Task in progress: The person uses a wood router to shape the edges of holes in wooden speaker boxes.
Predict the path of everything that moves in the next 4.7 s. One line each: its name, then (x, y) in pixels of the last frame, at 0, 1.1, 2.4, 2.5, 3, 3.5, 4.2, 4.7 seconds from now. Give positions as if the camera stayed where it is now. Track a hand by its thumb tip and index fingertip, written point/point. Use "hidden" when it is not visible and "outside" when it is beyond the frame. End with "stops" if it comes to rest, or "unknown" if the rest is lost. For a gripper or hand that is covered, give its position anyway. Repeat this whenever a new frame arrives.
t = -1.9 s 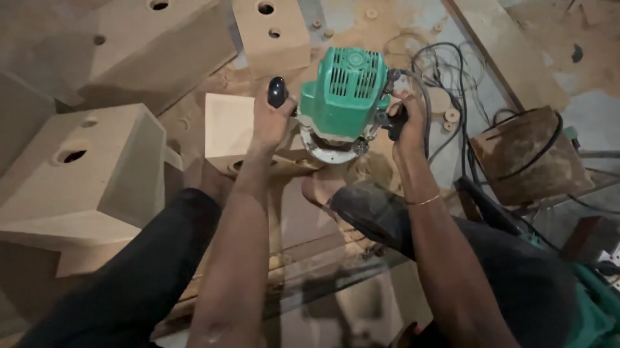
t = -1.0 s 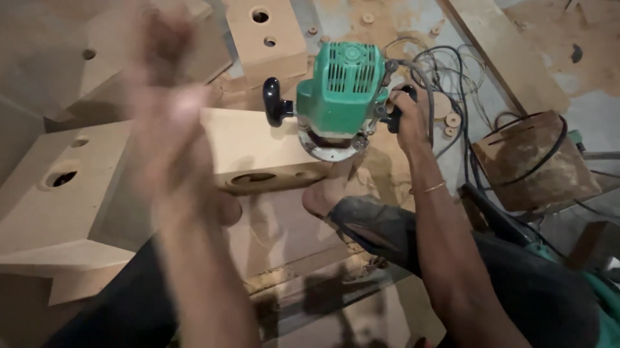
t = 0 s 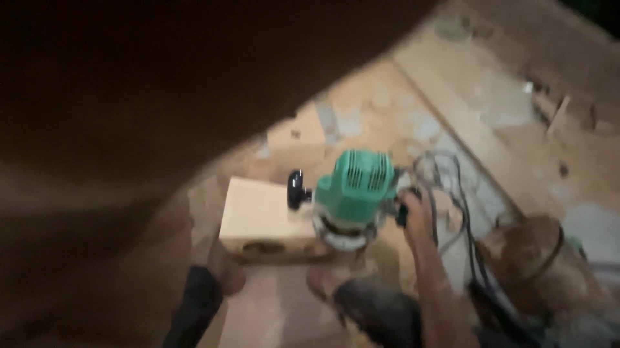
green wood router: (353, 196) (353, 190) (354, 181) (355, 180) (354, 179) (355, 179) (352, 181) (389, 199)
left hand: (326, 207)/(341, 158) (312, 173)/(307, 173) (311, 172)/(304, 165) (311, 171)/(304, 163) (312, 171)/(305, 166) (312, 172)/(306, 165) (308, 172)/(303, 163) (343, 183)/(335, 163)
right hand: (405, 193)/(404, 190) (407, 179)/(398, 185) (410, 173)/(403, 182) (411, 173)/(404, 180) (413, 171)/(406, 179) (412, 171)/(407, 178) (404, 175)/(400, 181) (433, 207)/(427, 195)

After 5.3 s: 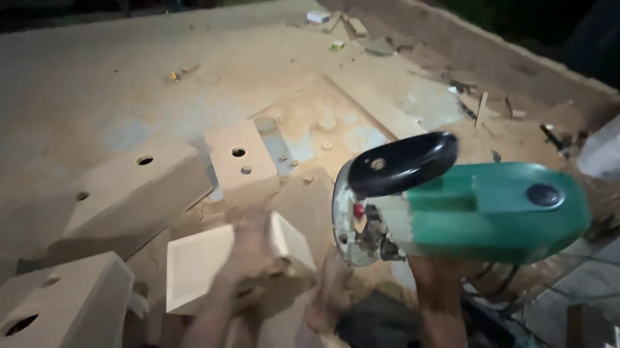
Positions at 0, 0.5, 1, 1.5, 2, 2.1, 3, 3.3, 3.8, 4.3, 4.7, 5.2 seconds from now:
green wood router: (463, 213) (445, 219) (343, 214) (309, 214) (300, 212) (300, 212) (297, 212) (297, 209) (295, 209) (299, 203) stops
small wooden speaker box with two holes: (234, 271) (254, 271) stops
left hand: (285, 260)/(271, 205) (210, 269)/(189, 211) (295, 179)/(266, 180) (254, 202)/(241, 205) (252, 216)/(251, 219) (253, 226)/(255, 217) (252, 211)/(245, 221) (249, 212)/(244, 224) (254, 213)/(252, 216) (255, 205)/(243, 217) (250, 201)/(234, 218) (249, 201)/(234, 210)
right hand: (458, 214)/(443, 194) (446, 225)/(434, 196) (397, 217)/(389, 211) (369, 195)/(364, 203) (359, 193)/(351, 199) (359, 193)/(354, 200) (358, 195)/(351, 205) (357, 193)/(351, 204) (355, 191)/(348, 202) (357, 186)/(351, 198) stops

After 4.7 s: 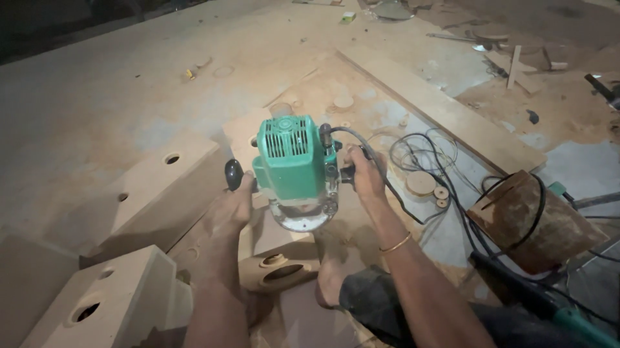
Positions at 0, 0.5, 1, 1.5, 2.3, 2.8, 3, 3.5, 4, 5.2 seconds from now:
green wood router: (294, 170) (293, 170) (292, 170) (293, 176) (292, 180) (292, 183) (292, 184) (293, 184) (292, 186) (303, 166)
left hand: (247, 173)/(238, 193) (247, 173)/(238, 186) (252, 189)/(249, 179) (248, 178)/(248, 197) (247, 183)/(246, 193) (243, 188)/(235, 190) (244, 189)/(234, 195) (244, 191)/(239, 198) (244, 191)/(239, 197) (246, 159)/(236, 157)
right hand: (351, 146)/(346, 161) (350, 145)/(345, 159) (347, 146)/(343, 158) (349, 155)/(347, 164) (351, 165)/(347, 167) (351, 165)/(347, 168) (351, 164)/(348, 165) (351, 164)/(347, 167) (352, 166)/(347, 168) (371, 154)/(365, 159)

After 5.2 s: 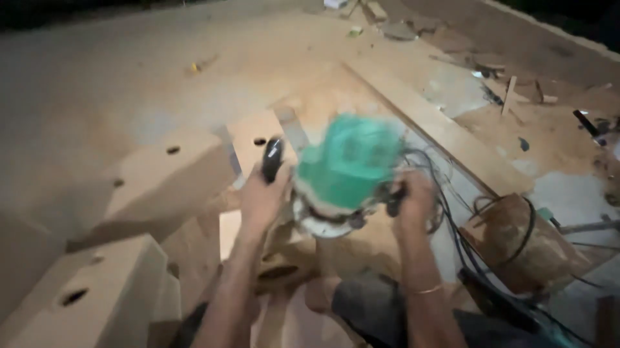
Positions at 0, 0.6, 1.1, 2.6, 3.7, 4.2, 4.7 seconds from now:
green wood router: (341, 174) (558, 165) (494, 152) (334, 178) (329, 188) stops
small wooden speaker box with two holes: (263, 246) (272, 230) (251, 233) (256, 213) stops
left hand: (290, 162)/(276, 158) (312, 229)/(306, 193) (203, 265)/(191, 241) (291, 179)/(289, 181) stops
right hand: (406, 169)/(400, 173) (579, 185)/(545, 153) (542, 166)/(516, 144) (385, 162)/(378, 172) (382, 178)/(374, 179) (381, 179)/(374, 184) (383, 188)/(377, 191)

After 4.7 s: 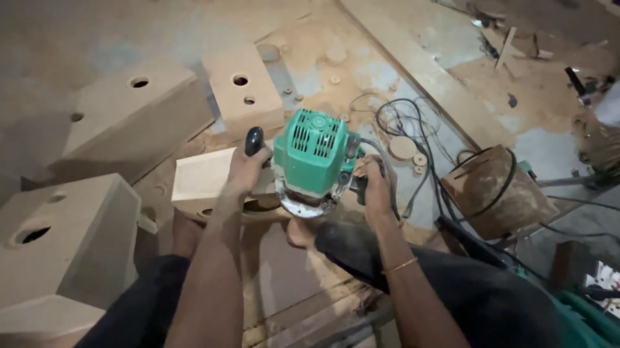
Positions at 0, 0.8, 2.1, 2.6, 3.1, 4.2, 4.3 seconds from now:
green wood router: (312, 160) (307, 157) (311, 150) (312, 143) stops
left hand: (268, 152)/(266, 154) (264, 152)/(261, 154) (270, 143)/(262, 145) (270, 141)/(265, 149) (268, 136)/(263, 150) (267, 135)/(254, 158) (266, 135)/(255, 158)
right hand: (370, 159)/(363, 162) (365, 152)/(360, 153) (369, 139)/(364, 152) (372, 132)/(366, 145) (376, 129)/(369, 143) stops

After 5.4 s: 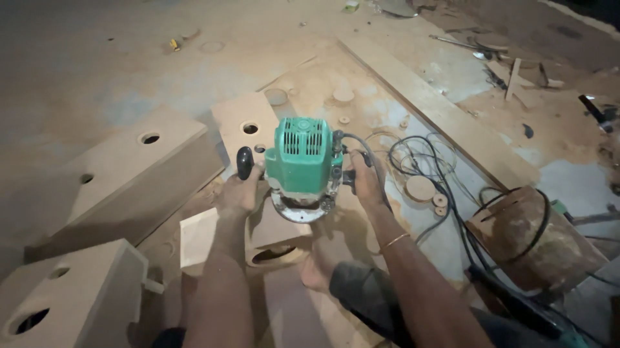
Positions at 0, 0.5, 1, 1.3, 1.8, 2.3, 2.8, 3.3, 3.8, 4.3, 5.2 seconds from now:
green wood router: (301, 167) (302, 175) (302, 179) (303, 179) (302, 180) (302, 178) (326, 160) (516, 139) (525, 160) (459, 156) (387, 171)
small wooden speaker box with two holes: (252, 234) (252, 234) (252, 234) (252, 234) (252, 234) (252, 234) (252, 234) (235, 215) (253, 218) (248, 228) (220, 233)
left hand: (266, 169)/(253, 172) (261, 172)/(242, 175) (262, 173)/(255, 185) (262, 172)/(257, 184) (263, 173)/(256, 186) (263, 172)/(249, 183) (278, 147)/(262, 150) (270, 208)/(272, 210) (209, 229)/(232, 221) (184, 257)/(216, 243) (323, 120)/(284, 106)
right hand: (353, 151)/(349, 163) (351, 160)/(345, 162) (353, 169)/(348, 169) (352, 169)/(346, 167) (351, 171)/(347, 170) (353, 173)/(351, 178) (381, 171)/(374, 183) (518, 167)/(492, 124) (562, 197)/(525, 141) (506, 189)/(477, 146) (454, 185)/(438, 161)

